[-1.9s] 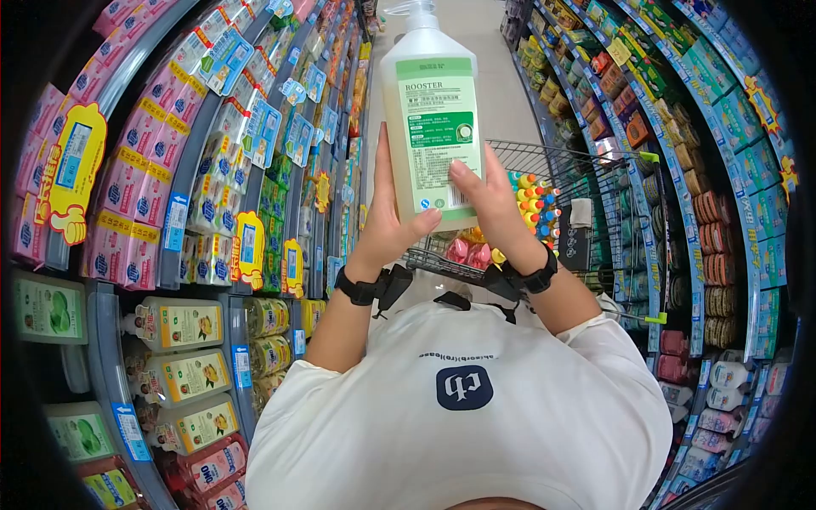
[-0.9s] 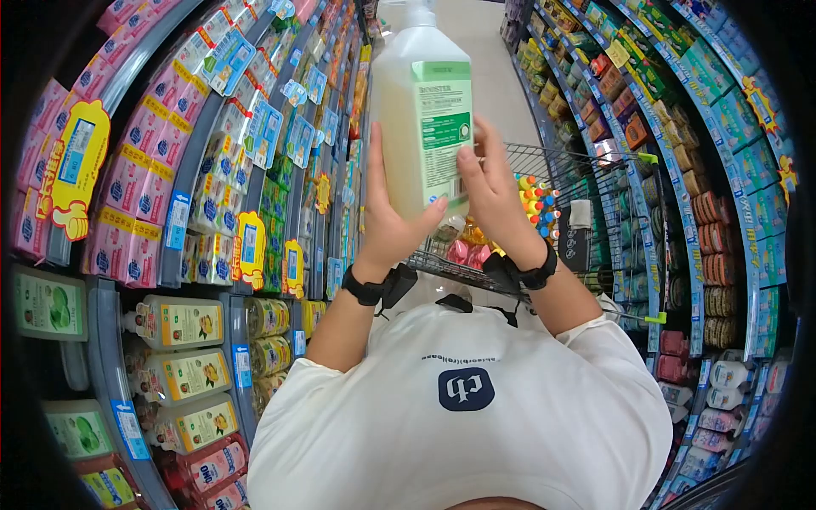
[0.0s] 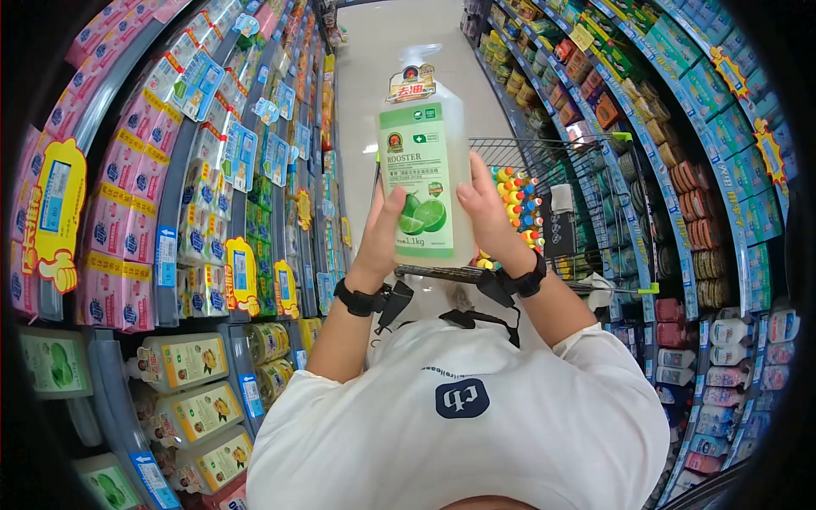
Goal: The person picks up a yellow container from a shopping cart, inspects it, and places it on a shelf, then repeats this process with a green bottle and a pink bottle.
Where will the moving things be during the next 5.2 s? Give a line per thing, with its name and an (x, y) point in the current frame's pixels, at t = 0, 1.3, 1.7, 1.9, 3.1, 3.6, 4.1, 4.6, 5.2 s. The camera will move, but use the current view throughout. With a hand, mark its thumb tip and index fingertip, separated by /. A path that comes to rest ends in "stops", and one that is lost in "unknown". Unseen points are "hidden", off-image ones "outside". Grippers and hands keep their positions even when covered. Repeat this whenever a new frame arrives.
green lime dish soap pump bottle: (425, 172) (458, 143) (470, 140) (484, 148) (465, 155) (447, 168) (453, 174) (447, 184) (365, 151)
left hand: (401, 188)/(417, 167) (467, 160)/(423, 120) (475, 189)/(416, 129) (479, 202)/(423, 137) (459, 214)/(403, 155) (414, 145)/(412, 139) (412, 145)/(438, 183) (405, 152)/(423, 164) (415, 197)/(339, 176)
right hand: (456, 187)/(446, 148) (483, 144)/(481, 109) (491, 153)/(502, 96) (509, 135)/(522, 91) (485, 199)/(466, 141) (466, 140)/(448, 135) (465, 154)/(441, 170) (466, 153)/(439, 169) (403, 214)/(398, 119)

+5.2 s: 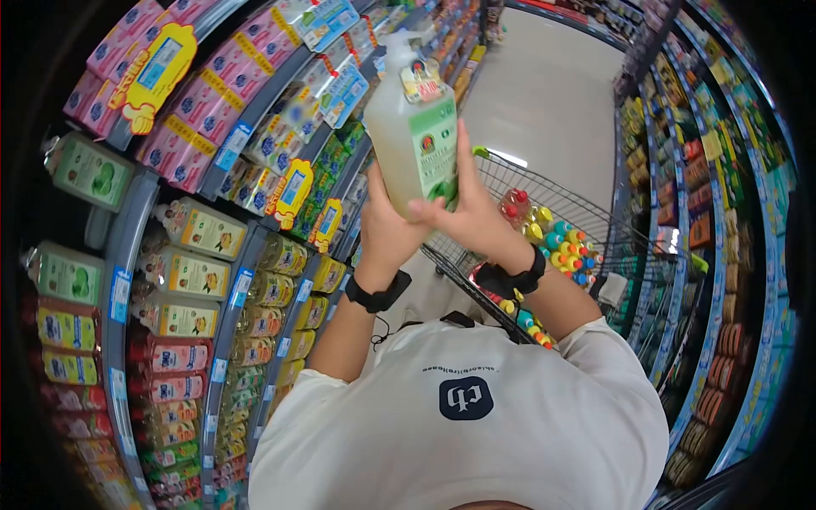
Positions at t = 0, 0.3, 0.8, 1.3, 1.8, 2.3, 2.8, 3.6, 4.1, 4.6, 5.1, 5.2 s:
green lime dish soap pump bottle: (414, 140) (369, 156) (227, 247) (112, 304) (61, 225) (71, 206) (73, 202) (80, 179) (95, 181) stops
left hand: (442, 201)/(385, 151) (416, 213)/(344, 182) (288, 292)/(215, 262) (140, 326)/(109, 303) (64, 245)/(54, 230) (85, 220)/(67, 217) (91, 231)/(73, 235) (100, 208)/(83, 210) (222, 301)/(215, 294) (334, 336)/(333, 330) (403, 321)/(404, 310) (426, 317)/(426, 306)
right hand: (414, 208)/(460, 125) (378, 229)/(411, 130) (255, 277)/(234, 198) (113, 313)/(91, 252) (57, 224)/(53, 179) (75, 208)/(64, 162) (93, 213)/(85, 163) (113, 192)/(102, 149) (258, 203)/(248, 205) (426, 276)/(425, 270) (519, 320)/(522, 315) (536, 324)/(539, 319)

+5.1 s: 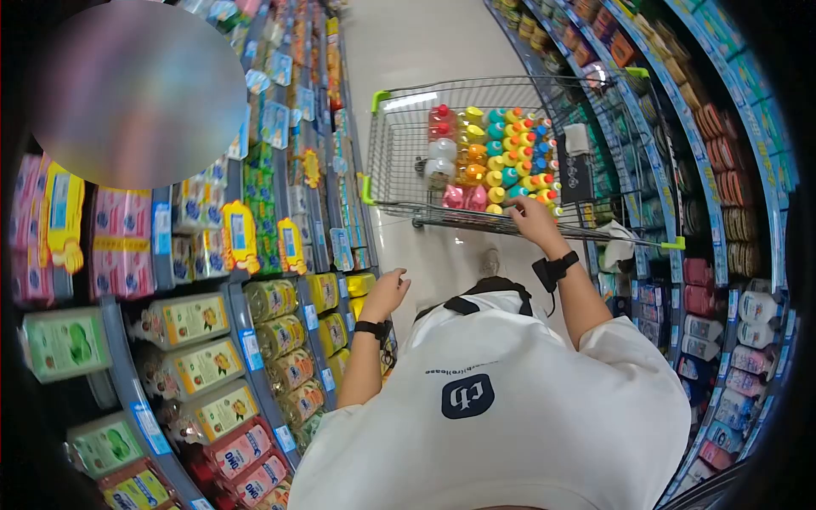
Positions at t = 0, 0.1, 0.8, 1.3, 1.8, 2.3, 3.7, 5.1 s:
green lime dish soap pump bottle: (439, 171) (439, 171) (439, 171) (439, 171) (439, 170) (440, 173) (496, 59) (419, 56)
left hand: (409, 282)/(404, 272) (426, 263)/(420, 254) (432, 186)/(426, 180) (433, 175)/(427, 159) (434, 180)/(429, 160) (433, 183)/(433, 166) (476, 69)/(478, 64) (390, 79)/(403, 66)
right hand: (510, 211)/(510, 205) (528, 206)/(528, 200) (514, 193)/(515, 185) (463, 171)/(465, 156) (453, 176)/(451, 157) (453, 176)/(449, 160) (522, 39)/(496, 47) (455, 24)/(425, 17)

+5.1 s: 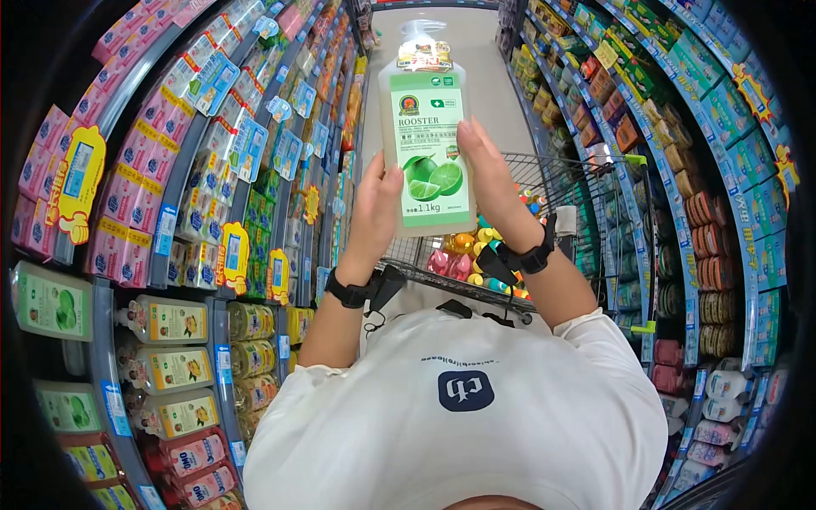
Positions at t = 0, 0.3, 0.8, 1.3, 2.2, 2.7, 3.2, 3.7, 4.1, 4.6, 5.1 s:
green lime dish soap pump bottle: (427, 143) (430, 143) (428, 110) (460, 152) (431, 148) (424, 146) (431, 167) (325, 189) (295, 213) (170, 341) (58, 352)
left hand: (397, 164)/(411, 149) (400, 165)/(413, 149) (448, 169)/(400, 125) (412, 153)/(453, 148) (416, 168)/(403, 130) (410, 165)/(400, 128) (390, 169)/(357, 133) (304, 202)/(278, 176) (276, 243)/(221, 236) (167, 399)/(129, 411) unknown
right hand: (463, 121)/(441, 105) (463, 123)/(441, 108) (426, 160)/(460, 104) (515, 136)/(449, 132) (477, 143)/(455, 119) (477, 144)/(459, 118) (477, 162)/(419, 160) (338, 182)/(331, 161) (286, 213)/(272, 198) (146, 375)/(119, 346) unknown

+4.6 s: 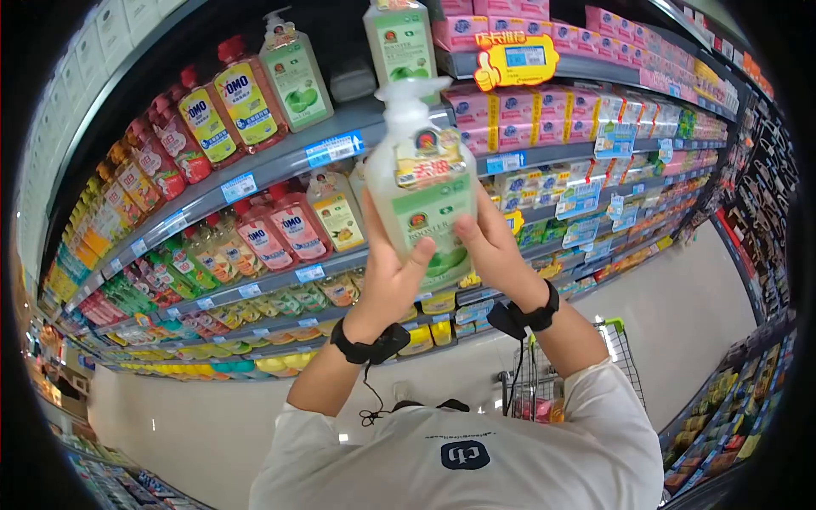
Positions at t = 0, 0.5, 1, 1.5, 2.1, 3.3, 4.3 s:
green lime dish soap pump bottle: (427, 201) (309, 73) (317, 69) (322, 70) (341, 65) (358, 84) (358, 84)
left hand: (435, 238)/(380, 182) (308, 113)/(262, 68) (314, 80)/(283, 54) (318, 77)/(299, 65) (340, 72)/(322, 59) (455, 346)/(457, 346) (571, 387)/(587, 373)
right hand: (457, 216)/(450, 169) (317, 97)/(333, 40) (326, 69)/(339, 34) (332, 79)/(351, 44) (354, 86)/(343, 68) (548, 401)/(550, 395) (572, 406)/(589, 403)

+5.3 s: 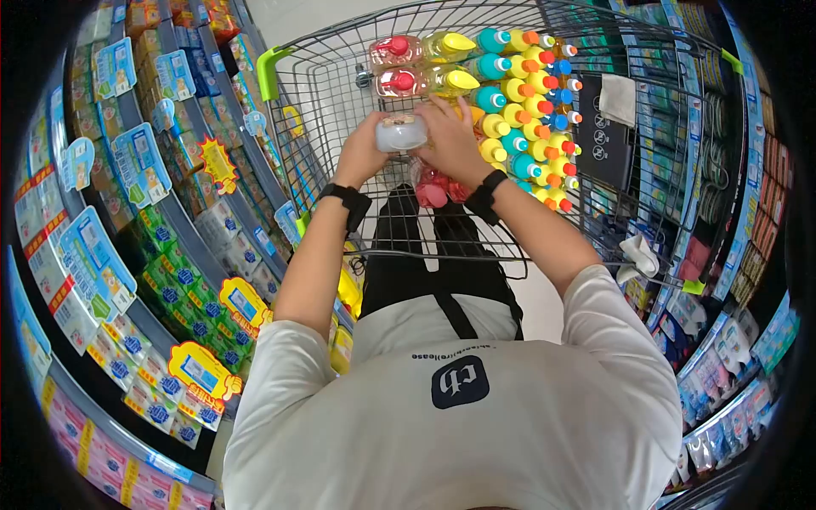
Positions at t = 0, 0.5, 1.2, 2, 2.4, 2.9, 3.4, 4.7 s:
green lime dish soap pump bottle: (400, 133) (428, 158) (476, 472) outside outside outside outside hidden
left hand: (401, 152)/(388, 119) (430, 226)/(390, 137) outside outside outside outside outside unknown
right hand: (416, 148)/(417, 111) (437, 215)/(438, 136) outside outside outside outside outside unknown

